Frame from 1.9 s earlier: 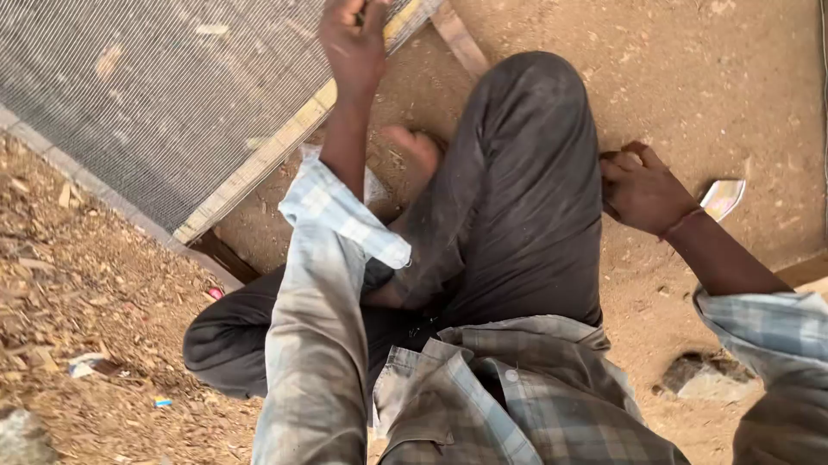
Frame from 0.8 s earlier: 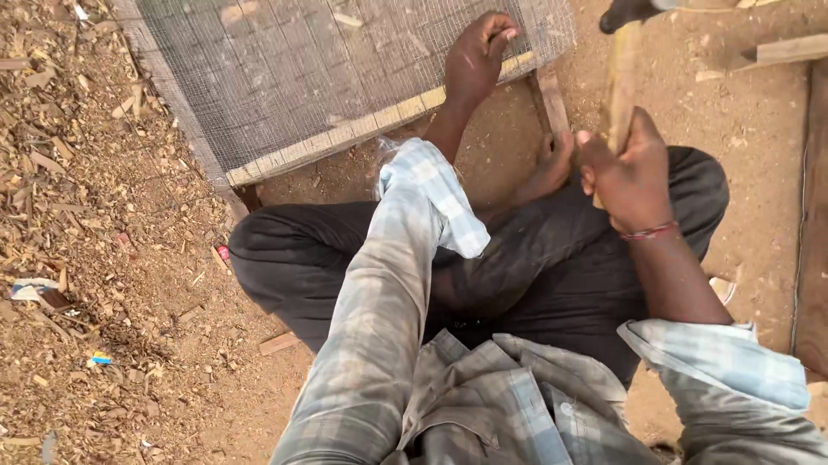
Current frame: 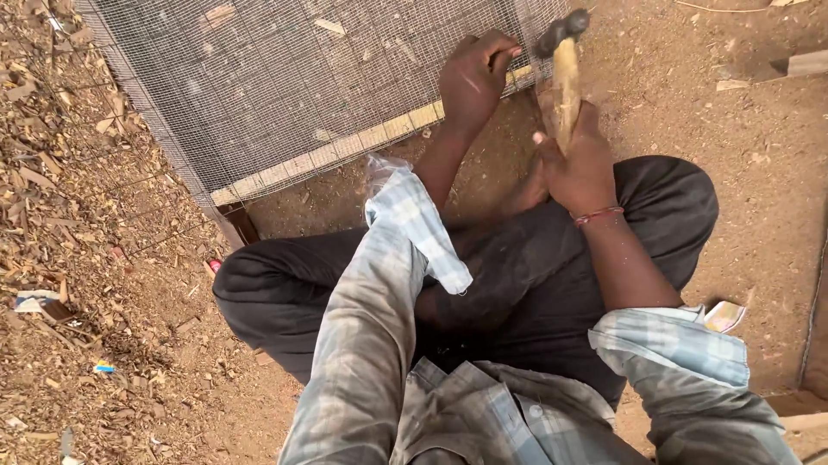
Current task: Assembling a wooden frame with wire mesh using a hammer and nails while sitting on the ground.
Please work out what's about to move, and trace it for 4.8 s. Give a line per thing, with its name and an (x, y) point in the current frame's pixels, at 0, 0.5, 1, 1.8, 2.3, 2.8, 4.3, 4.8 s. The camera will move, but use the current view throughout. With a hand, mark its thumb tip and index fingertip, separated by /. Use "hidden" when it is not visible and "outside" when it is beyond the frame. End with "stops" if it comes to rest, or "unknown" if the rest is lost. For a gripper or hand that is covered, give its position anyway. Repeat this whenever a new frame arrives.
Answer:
hammer with wooden handle: (565, 85) (558, 97) (598, 99) (609, 65) (581, 61) (577, 69) (624, 49) (657, 46)
left hand: (515, 47)/(514, 48) (524, 46)/(519, 42) (529, 46)/(526, 44) (519, 53)/(524, 43) (523, 50)/(497, 26) (524, 54)/(500, 42) (513, 55)/(504, 42) (515, 59)/(506, 55)
right hand: (542, 133)/(574, 98) (526, 145)/(548, 122) (563, 124)/(569, 121) (587, 99)/(612, 59) (576, 107)/(600, 40) (578, 110)/(597, 51) (598, 81)/(614, 17) (636, 57)/(638, 54)

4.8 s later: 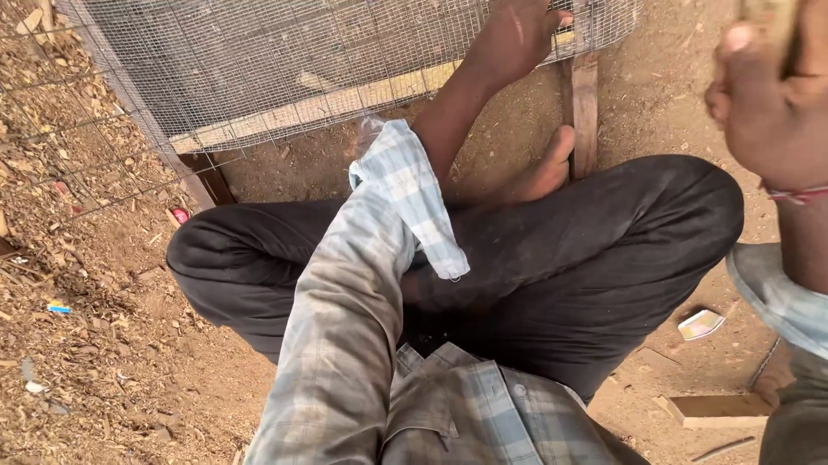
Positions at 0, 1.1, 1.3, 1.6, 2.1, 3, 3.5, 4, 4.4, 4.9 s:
hammer with wooden handle: (774, 19) (710, 22) (754, 21) (651, 36) (661, 47) (669, 47) (687, 39) (677, 34) (582, 80) (593, 82)
left hand: (568, 11)/(557, 5) outside/(561, 5) (554, 4)/(548, 5) (508, 74)/(511, 55) (404, 157)/(403, 156) (398, 133)/(403, 112) (364, 66)/(368, 37) (365, 65)/(363, 32) (382, 70)/(401, 28) (450, 48)/(461, 40)
right hand: (746, 31)/(743, 26) (686, 57)/(717, 7) (718, 61)/(727, 26) (639, 84)/(656, 1) (638, 62)/(647, 36) (650, 70)/(663, 30) (646, 58)/(662, 24) (642, 54)/(656, 22) (569, 131)/(604, 37) (572, 116)/(619, 35)

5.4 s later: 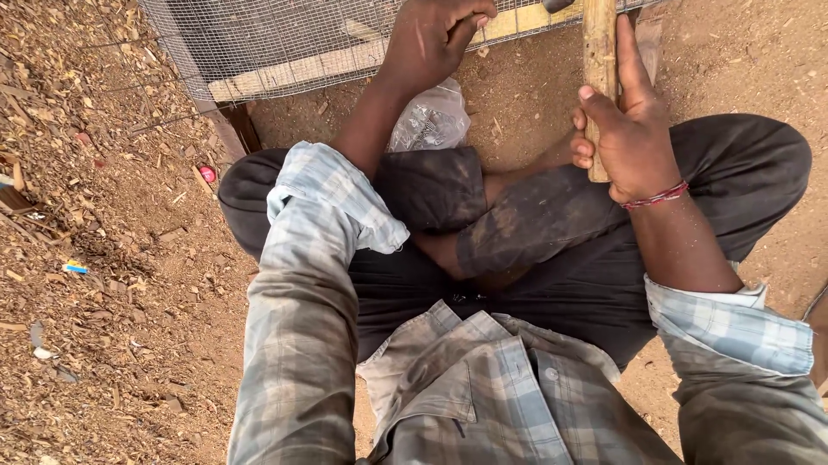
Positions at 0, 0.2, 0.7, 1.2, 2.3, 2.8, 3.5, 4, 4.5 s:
hammer with wooden handle: (599, 62) (590, 66) (588, 51) (546, 51) (518, 73) (520, 63) (545, 61) (539, 67) (539, 70)
left hand: (486, 15)/(490, 10) (484, 16)/(490, 13) (485, 23)/(490, 11) (488, 21)/(482, 9) outside/(455, 9) (455, 5)/(456, 3) (473, 94)/(471, 86) (449, 123)/(452, 124) (445, 129)/(448, 127)
right hand: (583, 94)/(625, 18) (577, 98)/(615, 22) (563, 107)/(612, 30) (533, 113)/(580, 42) (574, 108)/(656, 58) (546, 100)/(608, 44) (536, 107)/(565, 43) (528, 113)/(557, 42) (527, 113)/(559, 49)

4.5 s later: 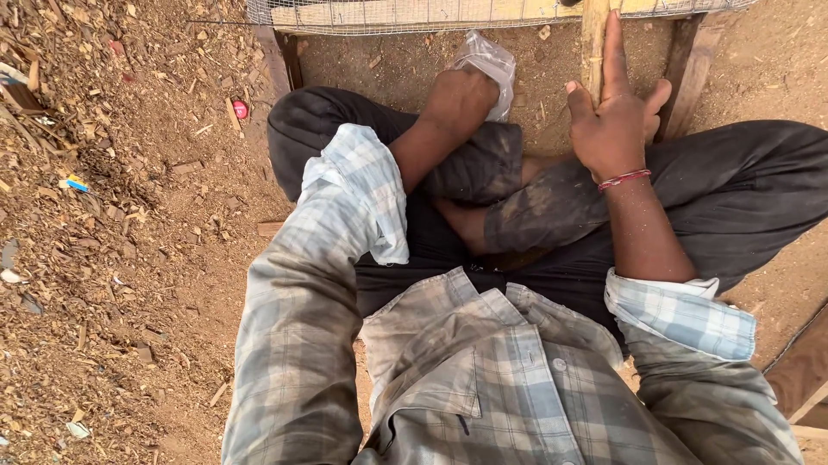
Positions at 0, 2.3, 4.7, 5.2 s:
hammer with wooden handle: (593, 45) (503, 25) (470, 33) (499, 14)
left hand: (476, 98)/(479, 97) outside/(429, 2) unknown
right hand: (569, 90)/(619, 25) (502, 73)/(542, 14) (459, 63)/outside (477, 55)/outside

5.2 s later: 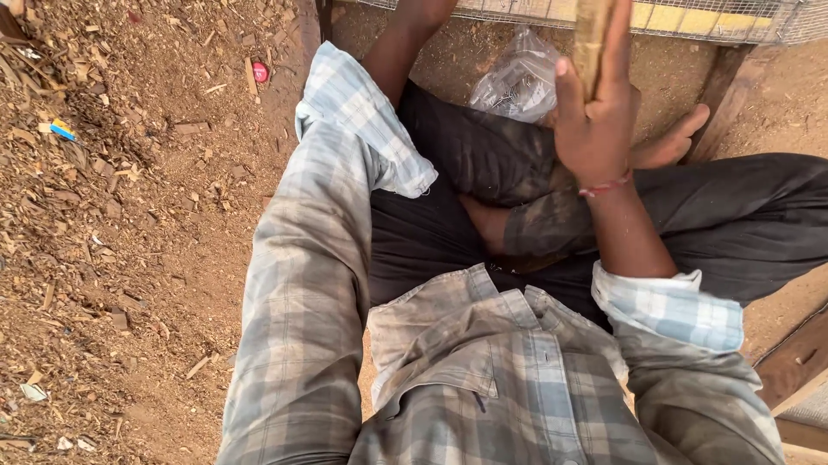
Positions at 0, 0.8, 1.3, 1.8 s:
hammer with wooden handle: (590, 32) (577, 41) (570, 49) (567, 49)
right hand: (556, 70)/(622, 5) (553, 75)/(601, 14) (548, 81)/(596, 18) (547, 81)/(595, 19)

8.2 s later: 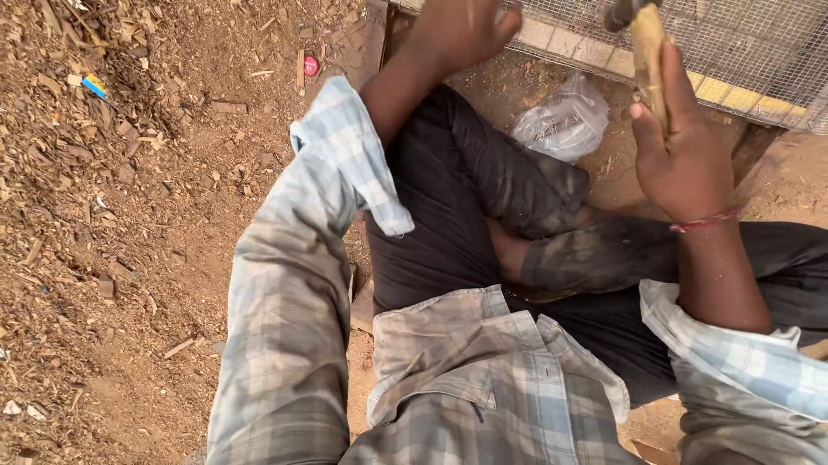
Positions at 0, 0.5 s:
hammer with wooden handle: (649, 67) (647, 88)
right hand: (624, 111)/(659, 45) (626, 123)/(674, 68)

